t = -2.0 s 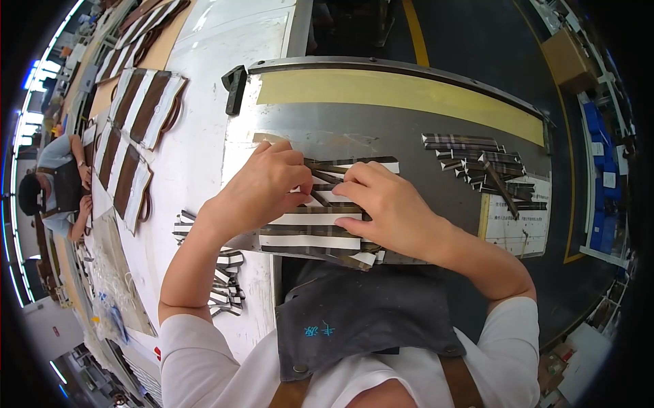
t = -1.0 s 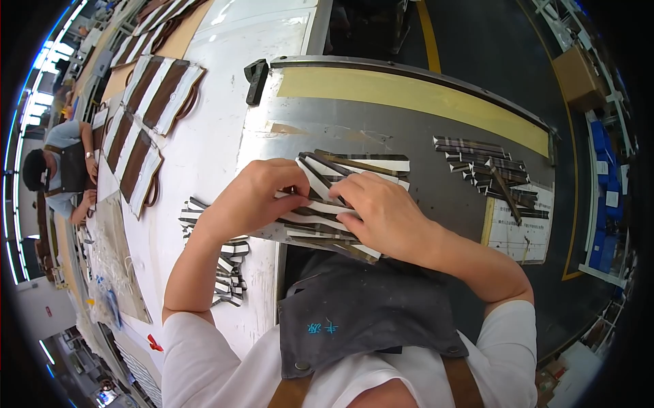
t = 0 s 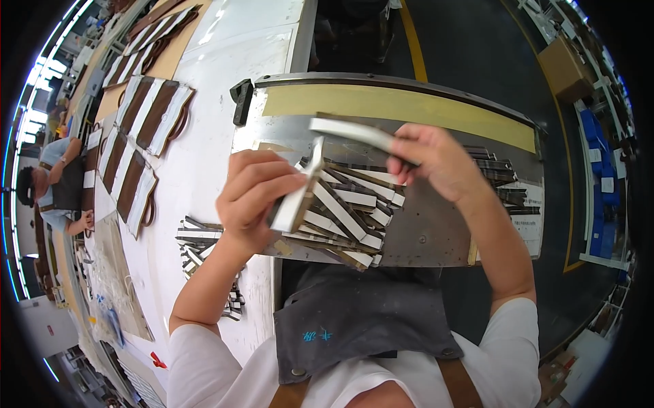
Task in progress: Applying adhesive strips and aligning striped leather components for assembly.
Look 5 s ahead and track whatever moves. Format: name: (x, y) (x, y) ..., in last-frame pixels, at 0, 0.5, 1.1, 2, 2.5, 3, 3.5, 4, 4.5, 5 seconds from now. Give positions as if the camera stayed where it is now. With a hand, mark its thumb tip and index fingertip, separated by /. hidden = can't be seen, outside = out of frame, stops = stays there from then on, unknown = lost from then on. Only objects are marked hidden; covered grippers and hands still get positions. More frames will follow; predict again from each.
white-backed plaid strip: (360, 134) (385, 109) (378, 96) (377, 99) (372, 104) (374, 103) (373, 96) (372, 99) (427, 141) (429, 137)
white-backed plaid strip: (301, 189) (349, 198) (349, 198) (349, 198) (349, 198) (349, 198) (349, 198) (349, 198) (344, 199) (338, 153)
left hand: (301, 199)/(303, 178) (330, 201)/(362, 174) (379, 132)/(376, 100) (376, 141)/(376, 102) (378, 142)/(377, 110) (378, 144)/(378, 115) (384, 144)/(378, 101) (373, 141)/(373, 109) (326, 178)/(342, 171) (306, 136)/(309, 127)
right hand: (390, 142)/(388, 154) (401, 110)/(407, 112) (396, 131)/(394, 107) (389, 138)/(389, 109) (397, 132)/(395, 107) (395, 136)/(396, 109) (389, 138)/(390, 107) (390, 136)/(386, 108) (390, 138)/(399, 140) (352, 208)/(352, 185)

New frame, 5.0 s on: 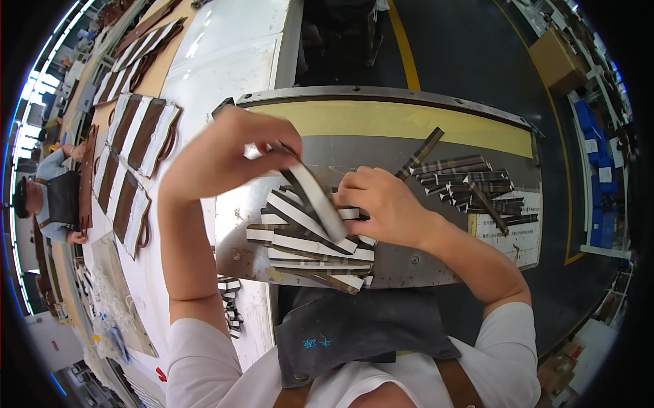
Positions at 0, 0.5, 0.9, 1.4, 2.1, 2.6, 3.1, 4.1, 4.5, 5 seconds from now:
white-backed plaid strip: (314, 194) (344, 121) (351, 107) (352, 107) (360, 138) (370, 128) (354, 107) (412, 166) (413, 162) hidden
white-backed plaid strip: (307, 222) (307, 222) (307, 222) (307, 222) (307, 222) (307, 222) (307, 222) (324, 236) (315, 237) (347, 129)
left hand: (287, 163)/(289, 154) (339, 146)/(344, 122) (362, 145)/(355, 111) (357, 151)/(351, 115) (365, 175)/(365, 154) (360, 178)/(365, 149) (361, 159)/(358, 119) (306, 235)/(325, 209) (297, 238)/(300, 226) (347, 130)/(351, 107)
right hand: (342, 229)/(340, 206) (365, 164)/(365, 130) (372, 151)/(370, 119) (368, 154)/(368, 121) (381, 152)/(369, 126) (378, 158)/(376, 129) (371, 153)/(371, 121) (415, 189)/(410, 171) (341, 249)/(338, 223) (369, 162)/(369, 134)

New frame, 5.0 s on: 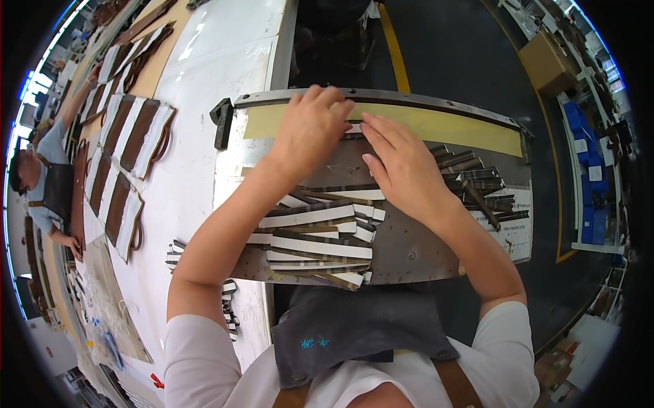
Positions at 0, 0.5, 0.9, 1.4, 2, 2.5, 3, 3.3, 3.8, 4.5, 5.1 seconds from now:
white-backed plaid strip: (345, 129) (359, 108) (359, 108) (360, 114) (360, 114) (359, 108) (359, 113) (368, 116) (414, 166) hidden hidden
white-backed plaid strip: (322, 247) (322, 247) (322, 247) (322, 247) (322, 247) (322, 247) (322, 247) (322, 247) (324, 250) (366, 125) (360, 107)
left hand: (344, 130)/(349, 107) (368, 153)/(354, 115) (365, 156)/(356, 117) (362, 158)/(356, 121) (360, 157)/(355, 128) (368, 158)/(358, 118) (364, 163)/(357, 123) (348, 154)/(351, 131) (307, 255)/(311, 233) (363, 157)/(364, 123) (362, 149)/(360, 114)
right hand: (366, 161)/(366, 134) (377, 142)/(376, 116) (377, 148)/(372, 119) (378, 149)/(373, 122) (378, 151)/(374, 122) (374, 149)/(371, 120) (375, 153)/(369, 124) (388, 158)/(377, 132) (347, 256)/(343, 235) (385, 127)/(388, 115) (377, 148)/(371, 121)

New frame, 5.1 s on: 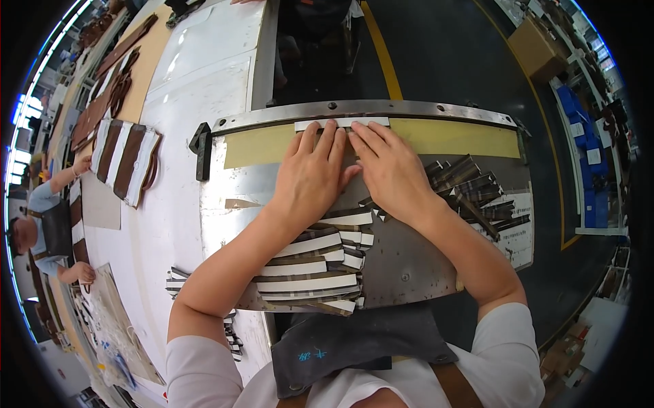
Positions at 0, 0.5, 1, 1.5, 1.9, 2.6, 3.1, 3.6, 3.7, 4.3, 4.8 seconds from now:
white-backed plaid strip: (342, 123) (343, 130) (361, 172) (338, 124) (339, 126) (399, 179) (407, 179) (407, 179) (407, 179) (407, 179) hidden
white-backed plaid strip: (308, 285) (308, 285) (308, 285) (308, 285) (308, 285) (308, 285) (313, 282) (324, 278) (323, 276) (313, 150) (343, 129)
left hand: (349, 166)/(344, 129) (350, 175)/(346, 135) (356, 195)/(356, 176) (342, 162)/(339, 131) (346, 171)/(342, 135) (310, 228)/(310, 206) (308, 292)/(314, 269) (322, 280)/(324, 270) (318, 278)/(319, 270) (285, 164)/(292, 150) (350, 168)/(343, 133)
right hand: (364, 164)/(356, 135) (363, 167)/(355, 138) (367, 169)/(352, 147) (360, 166)/(354, 136) (358, 169)/(352, 137) (412, 205)/(401, 186) (342, 290)/(329, 263) (340, 280)/(332, 256) (339, 278)/(332, 256) (345, 241)/(340, 225) (372, 155)/(364, 124)

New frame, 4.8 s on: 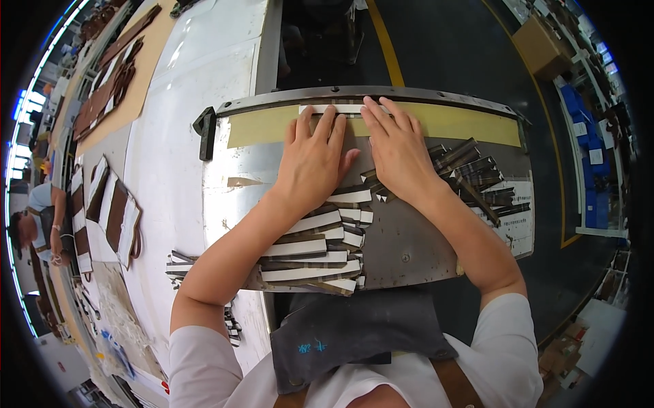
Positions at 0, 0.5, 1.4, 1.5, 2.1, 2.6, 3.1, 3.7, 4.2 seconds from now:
white-backed plaid strip: (345, 110) (345, 106) (351, 138) (349, 137) (343, 107) (343, 107) (343, 129) (359, 140) (360, 128)
left hand: (352, 151)/(346, 117) (347, 155)/(343, 115) (348, 167)/(348, 146) (343, 164)/(343, 144) (355, 163)/(341, 121) (356, 164)/(342, 120) (319, 139)/(321, 125) (303, 106)/(310, 115) (336, 137)/(338, 119)
right hand: (374, 138)/(365, 108) (362, 149)/(358, 119) (369, 155)/(354, 128) (368, 157)/(354, 130) (363, 149)/(357, 119) (364, 149)/(357, 118) (368, 146)/(362, 125) (375, 150)/(369, 162) (396, 136)/(381, 117)

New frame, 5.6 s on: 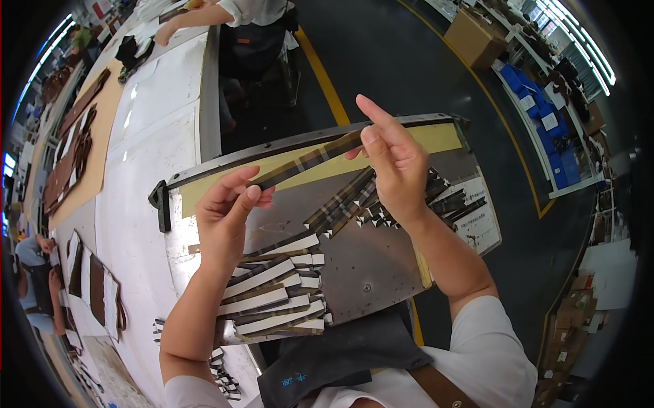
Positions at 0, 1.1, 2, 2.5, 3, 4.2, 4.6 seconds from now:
white-backed plaid strip: (312, 160) (298, 199) (418, 220) (406, 232) (406, 232) hidden hidden
bunch of folded plaid strips: (373, 202) (373, 202) (373, 202) (408, 214) (389, 198) (434, 169) (440, 183)
left hand: (255, 190)/(256, 169) (266, 190)/(263, 186) (305, 219)/(302, 196) (381, 199)/(386, 188) (292, 194)/(299, 181) (436, 196)/(400, 111) (444, 197)/(448, 156)
right hand: (363, 135)/(354, 102) (311, 212)/(305, 199) (433, 220)/(432, 212) (421, 212)/(401, 183) (400, 195)/(389, 183) (388, 188)/(395, 147) (378, 196)/(385, 164)

